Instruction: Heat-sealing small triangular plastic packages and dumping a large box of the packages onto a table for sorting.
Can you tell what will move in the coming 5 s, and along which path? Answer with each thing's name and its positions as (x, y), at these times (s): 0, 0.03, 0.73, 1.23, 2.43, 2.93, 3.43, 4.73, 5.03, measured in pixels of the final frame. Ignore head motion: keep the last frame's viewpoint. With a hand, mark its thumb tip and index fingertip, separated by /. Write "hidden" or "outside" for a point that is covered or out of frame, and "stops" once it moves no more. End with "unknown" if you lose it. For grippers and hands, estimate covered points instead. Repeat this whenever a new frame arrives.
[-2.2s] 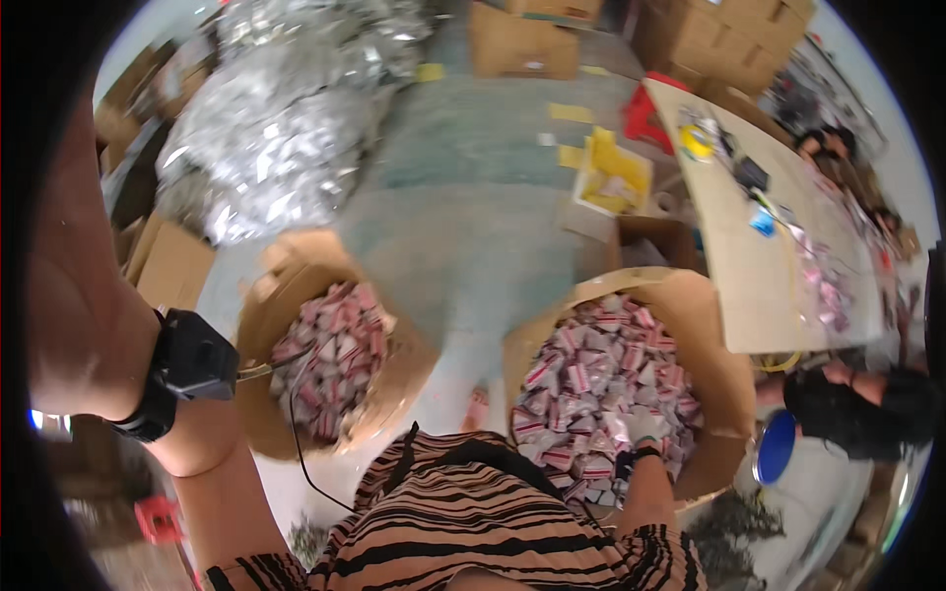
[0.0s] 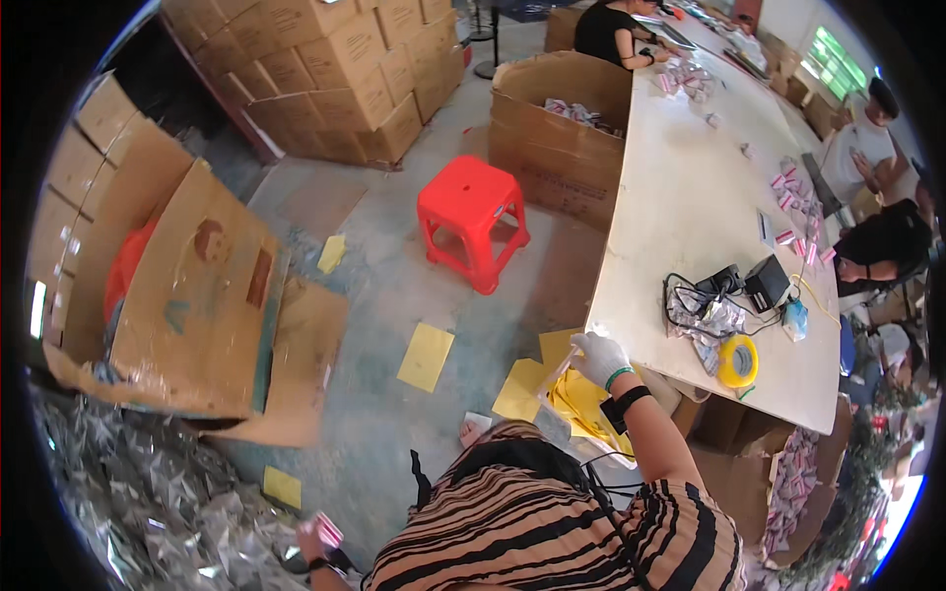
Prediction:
triangular pink-striped package: (327, 529) (323, 503) (390, 224) (615, 126) (709, 137) stops
triangular pink-striped package: hidden hidden (724, 127) (724, 127) (724, 127) (724, 127) (755, 151) (757, 192) (757, 192)
triangular pink-striped package: hidden hidden (757, 157) (757, 157) (757, 157) (757, 157) hidden (722, 133) (726, 126)
left hand: (319, 510)/(307, 508) (315, 496)/(302, 494) (393, 231)/(388, 214) (607, 141)/(617, 123) (710, 108)/(713, 108) (720, 120)/(723, 119) (761, 162)/(758, 164) (725, 140)/(718, 142) (733, 133)/(721, 139)
right hand: (584, 360)/(584, 345) (587, 357)/(587, 342) (639, 297)/(647, 290) (653, 313)/(670, 312) (678, 215)/(703, 222) (664, 232)/(694, 232) (670, 215)/(699, 223) (679, 208)/(708, 218) (696, 213)/(711, 218)

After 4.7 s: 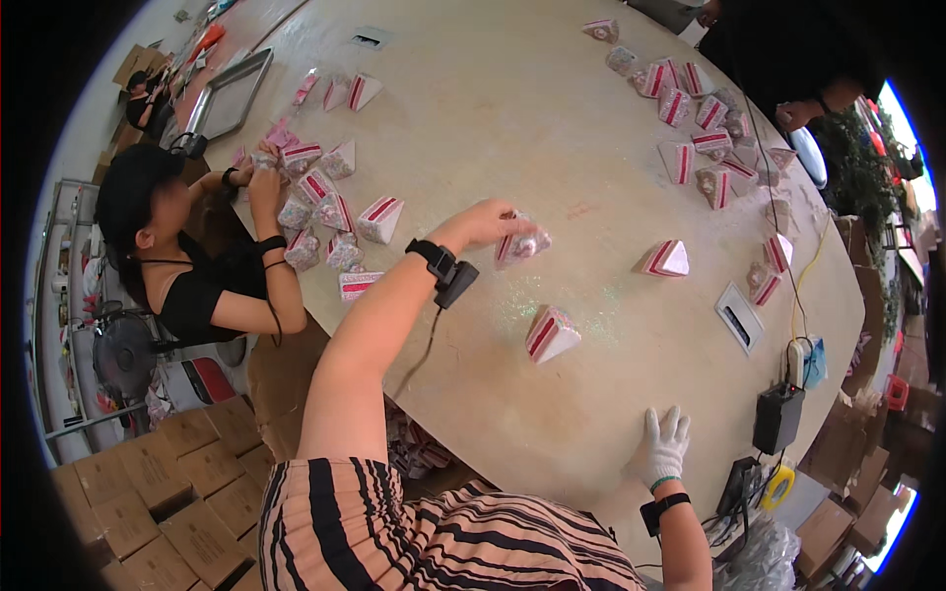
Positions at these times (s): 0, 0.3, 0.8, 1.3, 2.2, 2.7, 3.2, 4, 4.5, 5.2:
triangular pink-striped package: (664, 259) (664, 259) (650, 278) (665, 386) (662, 414) (662, 414) (662, 414) (662, 414) (662, 414) (662, 396)
triangular pink-striped package: (522, 244) (535, 262) (527, 302) (382, 260) (382, 260) (390, 248) (345, 249) (316, 222) (316, 222) hidden
left hand: (531, 233)/(515, 233) (543, 229)/(533, 256) (524, 265)/(516, 292) (472, 284)/(447, 268) (370, 285)/(342, 279) (408, 262)/(379, 233) (377, 256)/(335, 248) (360, 297)/(347, 280) (354, 281)/(349, 273) (627, 367)/(608, 322)
right hand: (629, 471)/(655, 413) (644, 442)/(653, 400) (662, 297)/(654, 269) (665, 403)/(677, 374) (681, 477)/(699, 456) (673, 480)/(687, 463) (669, 478)/(680, 462) (661, 492)/(670, 479) (658, 490)/(665, 476) (658, 400)/(662, 388)

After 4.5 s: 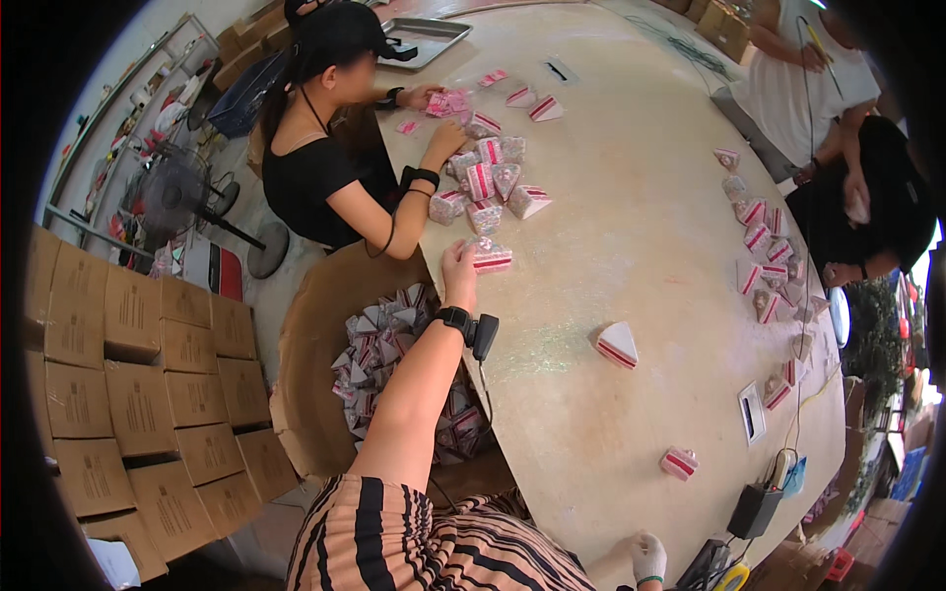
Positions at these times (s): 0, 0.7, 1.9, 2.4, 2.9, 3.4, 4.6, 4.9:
triangular pink-striped package: (678, 464) (682, 448) (671, 398) (675, 396) (668, 451) (690, 497) (709, 506) (711, 508)
black soldering iron: hidden (699, 586) outside outside outside outside (712, 586) (712, 583)
left hand: (476, 245)/(468, 239) (682, 398)/(673, 364) (623, 383)/(619, 358) (686, 406)/(679, 386) (673, 435)/(669, 432) (677, 484)/(686, 458) (685, 498)/(705, 459) (686, 497)/(705, 460)
right hand: (635, 547)/(644, 537) (676, 453)/(677, 448) outside outside outside outside/(740, 583) (701, 563)/(713, 556) (700, 559)/(712, 552)

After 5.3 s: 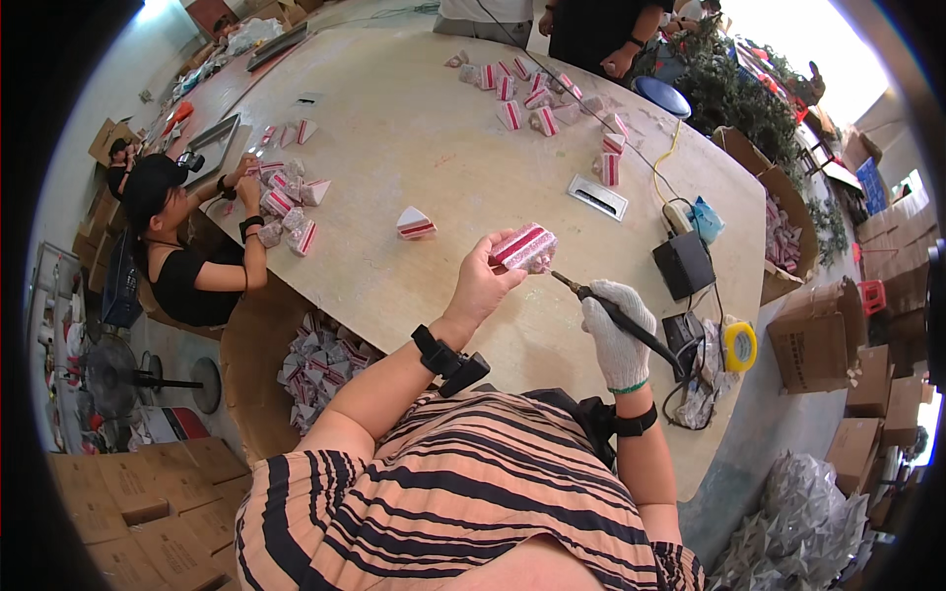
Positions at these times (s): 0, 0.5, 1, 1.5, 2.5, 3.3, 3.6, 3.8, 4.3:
triangular pink-striped package: (414, 223) (414, 223) (414, 223) (425, 227) (520, 272) (516, 276) (522, 272) (502, 275) (350, 240)
triangular pink-striped package: (525, 248) (527, 254) (467, 284) (330, 304) stops
black soldering iron: (603, 304) (603, 304) (599, 303) (604, 309) (603, 310) (601, 314) (595, 311) (612, 316) (676, 313)
left hand: (525, 272)/(516, 234) (525, 276)/(517, 241) (458, 274)/(457, 263) (438, 240)/(433, 219) (509, 269)/(523, 252) (509, 276)/(520, 255) (508, 277)/(520, 259) (489, 276)/(497, 266) (506, 215)/(504, 191)
right hand: (592, 304)/(597, 287) (584, 304)/(591, 292) (592, 301)/(592, 294) (597, 307)/(600, 299) (591, 307)/(596, 295) (583, 310)/(587, 300) (574, 305)/(578, 298) (597, 310)/(599, 303) (670, 305)/(669, 300)

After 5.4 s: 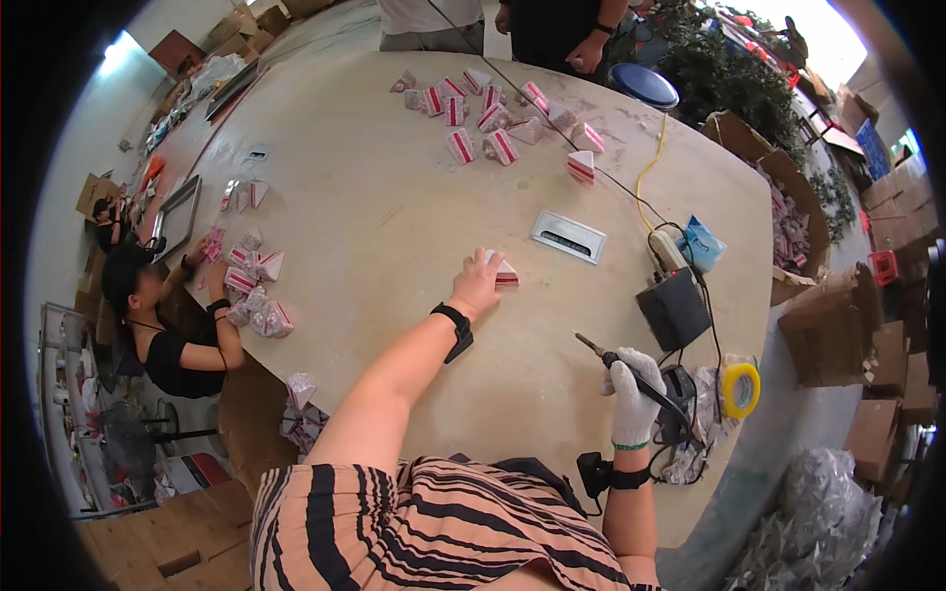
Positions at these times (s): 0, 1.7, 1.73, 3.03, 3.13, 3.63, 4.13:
triangular pink-striped package: (501, 270) (523, 374) (523, 374) (519, 386) (521, 387) (375, 363) (315, 382)
black soldering iron: (624, 369) (600, 425) (600, 425) (596, 428) (598, 429) (608, 416) (639, 406)
left hand: (493, 290)/(498, 258) (526, 367)/(537, 334) (527, 366)/(537, 334) (525, 373)/(533, 342) (524, 375)/(533, 344) (403, 359)/(388, 346) (523, 210)/(529, 176)
right hand: (621, 367)/(622, 355) (587, 423)/(594, 408) (587, 422)/(594, 408) (581, 425)/(588, 414) (580, 426)/(585, 415) (606, 416)/(605, 407) (636, 403)/(639, 397)

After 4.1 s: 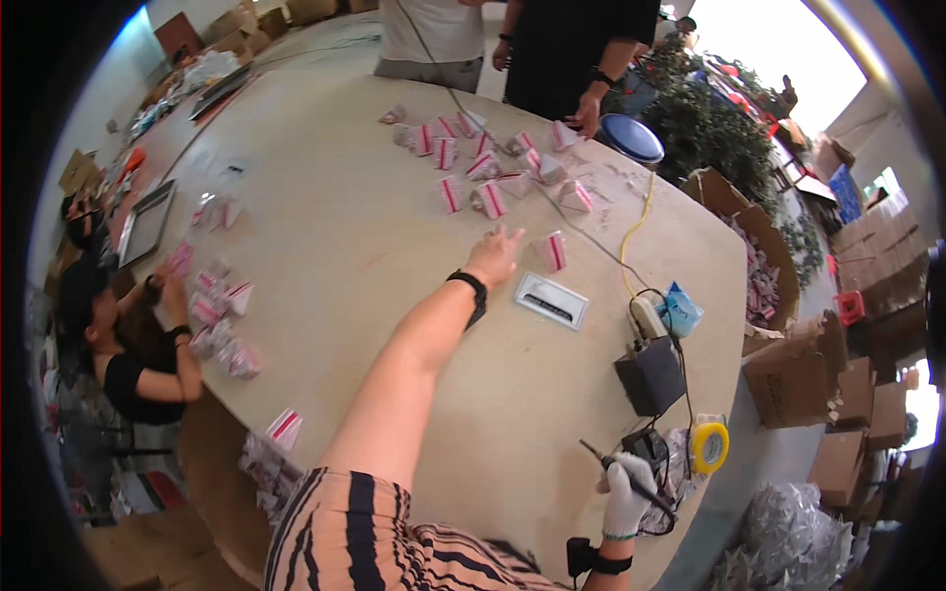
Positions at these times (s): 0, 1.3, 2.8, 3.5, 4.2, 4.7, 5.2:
triangular pink-striped package: (551, 251) (552, 457) (557, 485) (545, 456) (285, 396) stops
triangular pink-striped package: (449, 194) (449, 194) (449, 194) (449, 194) (449, 194) (440, 204) (487, 362)
black soldering iron: (618, 471) (617, 491) (622, 511) (611, 484) (602, 428) (589, 431) (582, 410)
left hand: (507, 266)/(517, 230) (530, 436)/(531, 395) (541, 453)/(544, 415) (530, 433)/(532, 399) (410, 242)/(413, 213) (450, 221)/(448, 209) (485, 349)/(482, 328)
right hand: (615, 468)/(618, 462) (608, 490)/(617, 476) (608, 510)/(619, 501) (603, 484)/(610, 474) (596, 428)/(601, 420) (582, 426)/(587, 421) (582, 416)/(592, 401)

